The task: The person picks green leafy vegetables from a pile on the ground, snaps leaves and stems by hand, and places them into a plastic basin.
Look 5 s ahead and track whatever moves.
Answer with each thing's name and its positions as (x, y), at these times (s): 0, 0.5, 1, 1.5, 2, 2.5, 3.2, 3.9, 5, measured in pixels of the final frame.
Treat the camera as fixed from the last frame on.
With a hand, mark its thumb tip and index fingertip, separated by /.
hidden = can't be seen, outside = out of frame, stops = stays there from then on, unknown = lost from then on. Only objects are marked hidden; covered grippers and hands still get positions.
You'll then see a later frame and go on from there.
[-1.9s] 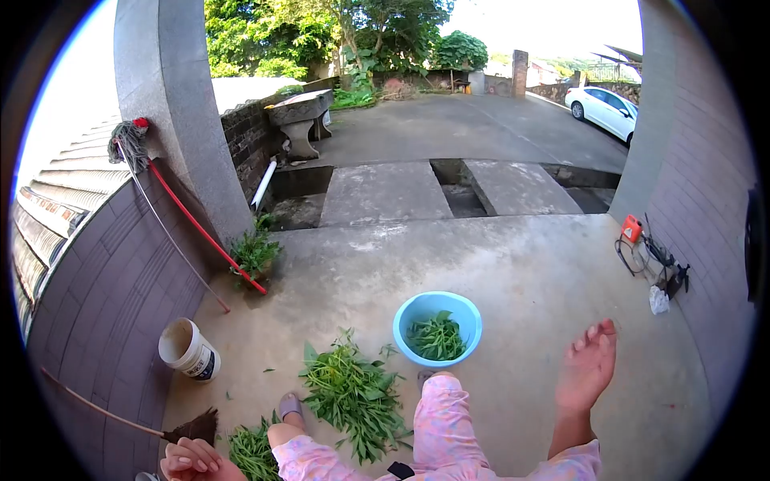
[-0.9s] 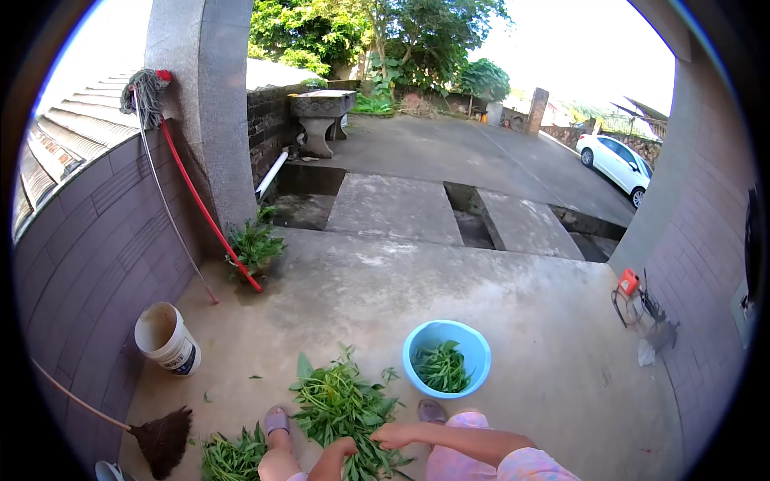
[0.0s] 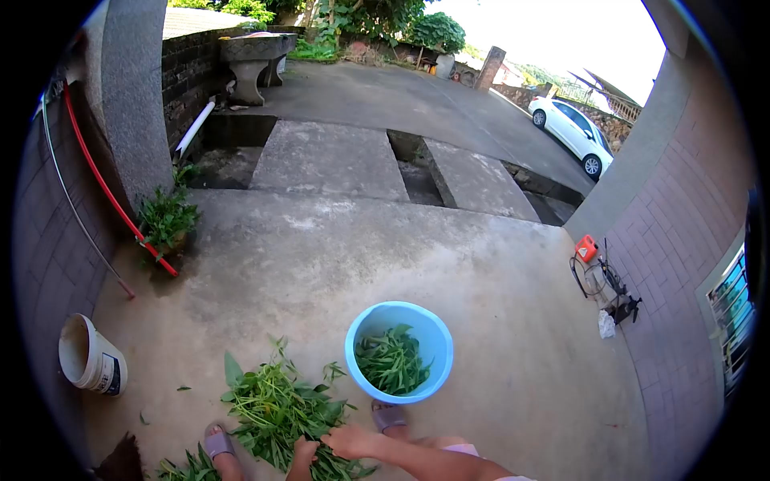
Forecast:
thin small-leaved sprig: hidden hidden hidden hidden (274, 384) (320, 359) (295, 371) (192, 365) (152, 342)
leafy water spinach bunch: hidden hidden hidden hidden hidden hidden (304, 438) (314, 446) (315, 425)
left hand: (317, 444)/(302, 437) (272, 420)/(271, 431) (291, 424)/(297, 428) (273, 434)/(275, 430) (252, 429)/(254, 428) (280, 434)/(284, 425) (269, 412)/(263, 406) (198, 401)/(202, 406) (275, 420)/(280, 421)
right hand: (335, 452)/(328, 441) (325, 423)/(319, 413) (319, 397)/(321, 386) (314, 395)/(312, 394) (313, 406)/(311, 413) (313, 384)/(301, 380) (292, 429)/(291, 421) (306, 446)/(309, 438) (321, 389)/(321, 390)

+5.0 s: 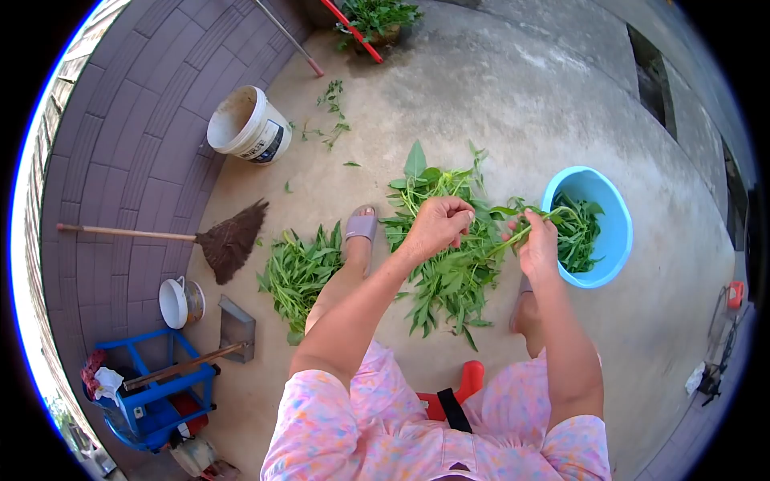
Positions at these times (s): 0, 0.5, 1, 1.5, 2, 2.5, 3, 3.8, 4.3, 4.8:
leafy water spinach bunch: (496, 244) (491, 196) (479, 193) (478, 180) (502, 223) (487, 222) (480, 224) (477, 226) (466, 199) (465, 199)
left hand: (468, 215)/(472, 219) (502, 236)/(502, 247) (494, 204)/(493, 207) (486, 212)/(489, 208) (483, 243)/(484, 231) (486, 234)/(493, 225) (473, 226)/(481, 225) (479, 220)/(490, 216) (467, 205)/(468, 194) (473, 209)/(472, 203)
right hand: (528, 209)/(524, 211) (549, 206)/(535, 199) (533, 208)/(518, 193) (523, 217)/(513, 225) (519, 207)/(513, 203) (483, 228)/(486, 227) (483, 227)/(489, 224) (485, 234)/(484, 223) (516, 214)/(511, 220) (511, 234)/(513, 242)

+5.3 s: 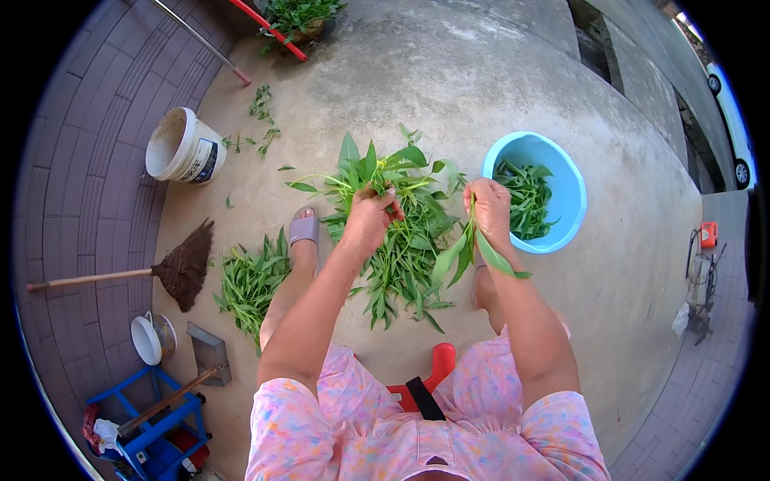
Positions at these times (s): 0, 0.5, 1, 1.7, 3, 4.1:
leafy water spinach bunch: (377, 178) (386, 178) (390, 176) (337, 176) (250, 289) hidden
left hand: (393, 191)/(390, 186) (399, 195)/(399, 188) (402, 195)/(397, 184) (355, 180)/(365, 184) (240, 309)/(241, 298) (393, 191)/(394, 198)
right hand: (466, 186)/(466, 201) (493, 172)/(490, 182) (571, 192)/(571, 192) (494, 182)/(496, 181) (462, 185)/(459, 186) (480, 184)/(473, 194)

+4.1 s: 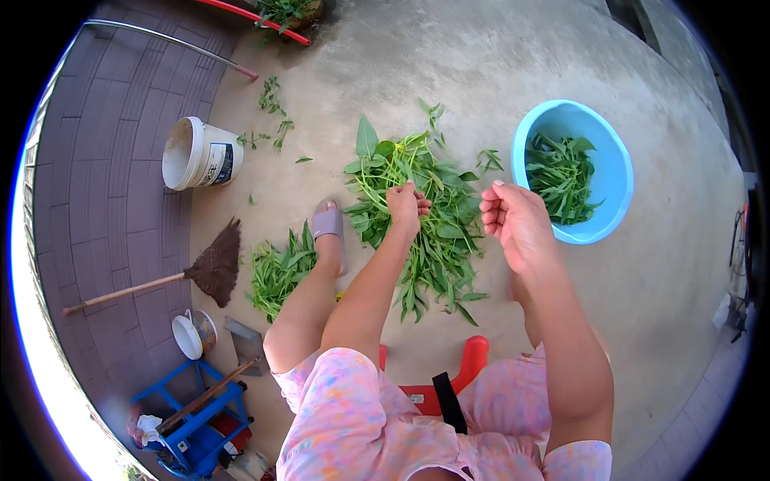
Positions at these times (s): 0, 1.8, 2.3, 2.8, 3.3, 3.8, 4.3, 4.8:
long water spinach stalk: hidden (418, 228) (433, 228) (432, 222) (431, 217) (423, 210) (406, 229) (414, 243)
left hand: (409, 181)/(412, 188) (418, 218)/(428, 209) (431, 208)/(441, 195) (417, 203)/(427, 190) (406, 200)/(415, 190) (421, 213)/(425, 206) (406, 209)/(415, 212) (415, 216)/(422, 219)
right hand: (498, 183)/(488, 196) (441, 234)/(440, 229) (456, 221)/(452, 230) (450, 225)/(454, 247) (454, 244)/(457, 253) (496, 198)/(491, 213) (587, 180)/(590, 186) (592, 182)/(592, 180)

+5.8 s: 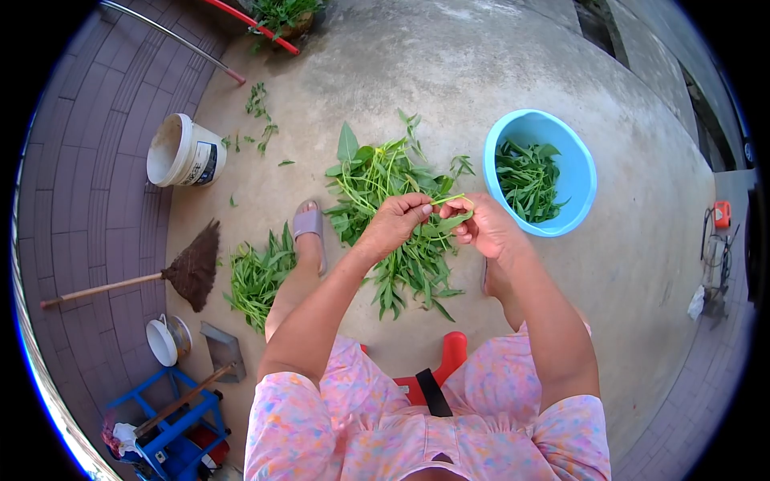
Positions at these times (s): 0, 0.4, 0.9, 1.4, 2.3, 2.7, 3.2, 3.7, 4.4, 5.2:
long water spinach stalk: (427, 207) (429, 210) (433, 214) (398, 213) (252, 292) hidden hidden hidden hidden hidden
broad-leaved water spinach bunch: hidden hidden hidden hidden hidden hidden hidden (362, 210) (439, 177) (429, 205)
left hand: (430, 207)/(436, 212) (430, 212)/(436, 210) (431, 214)/(435, 217) (405, 205)/(410, 209) (233, 298)/(235, 286) (255, 234)/(261, 224) (375, 218)/(379, 209) (360, 213)/(363, 212) (379, 200)/(384, 205) (413, 203)/(404, 172)
right hand: (451, 199)/(447, 210) (446, 212)/(446, 222) (450, 209)/(452, 214) (556, 171)/(557, 169) (470, 178)/(468, 173) (465, 183)/(463, 177) (458, 196)/(459, 189) (453, 195)/(451, 185) (484, 167)/(464, 176) (427, 197)/(423, 188)

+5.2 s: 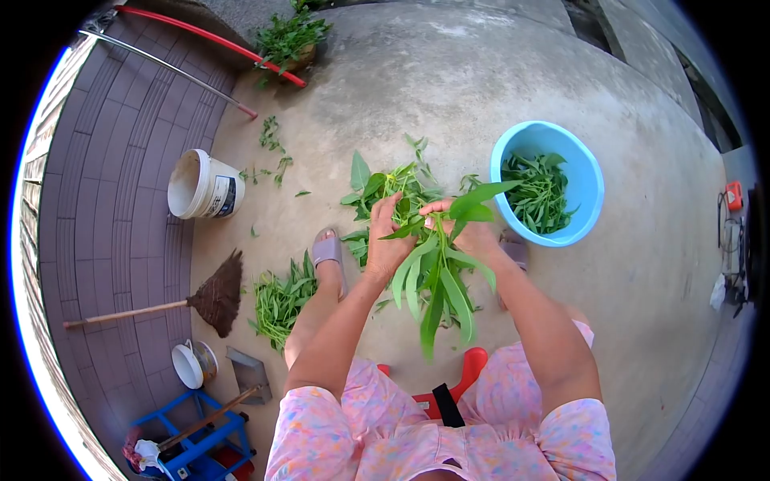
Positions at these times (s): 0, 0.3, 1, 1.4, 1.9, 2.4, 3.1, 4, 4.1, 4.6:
broad-leaved water spinach bunch: (433, 228) (417, 224) (409, 202) (425, 199) (440, 208) (449, 213) (454, 196) (441, 201) (441, 202) (439, 211)
left hand: (419, 227)/(408, 199) (428, 225)/(426, 201) (415, 219)/(420, 225) (425, 229)/(428, 233) (435, 232)/(434, 235) (433, 234)/(440, 242) (426, 221)/(438, 218) (429, 230)/(436, 235) (430, 232)/(436, 234) (430, 229)/(435, 226)
right hand: (429, 222)/(426, 213) (419, 222)/(418, 216) (422, 228)/(424, 230) (447, 193)/(440, 198) (442, 200)/(439, 222) (455, 205)/(449, 209) (461, 190)/(458, 205) (433, 203)/(435, 215) (433, 203)/(436, 215) (439, 207)/(439, 206)

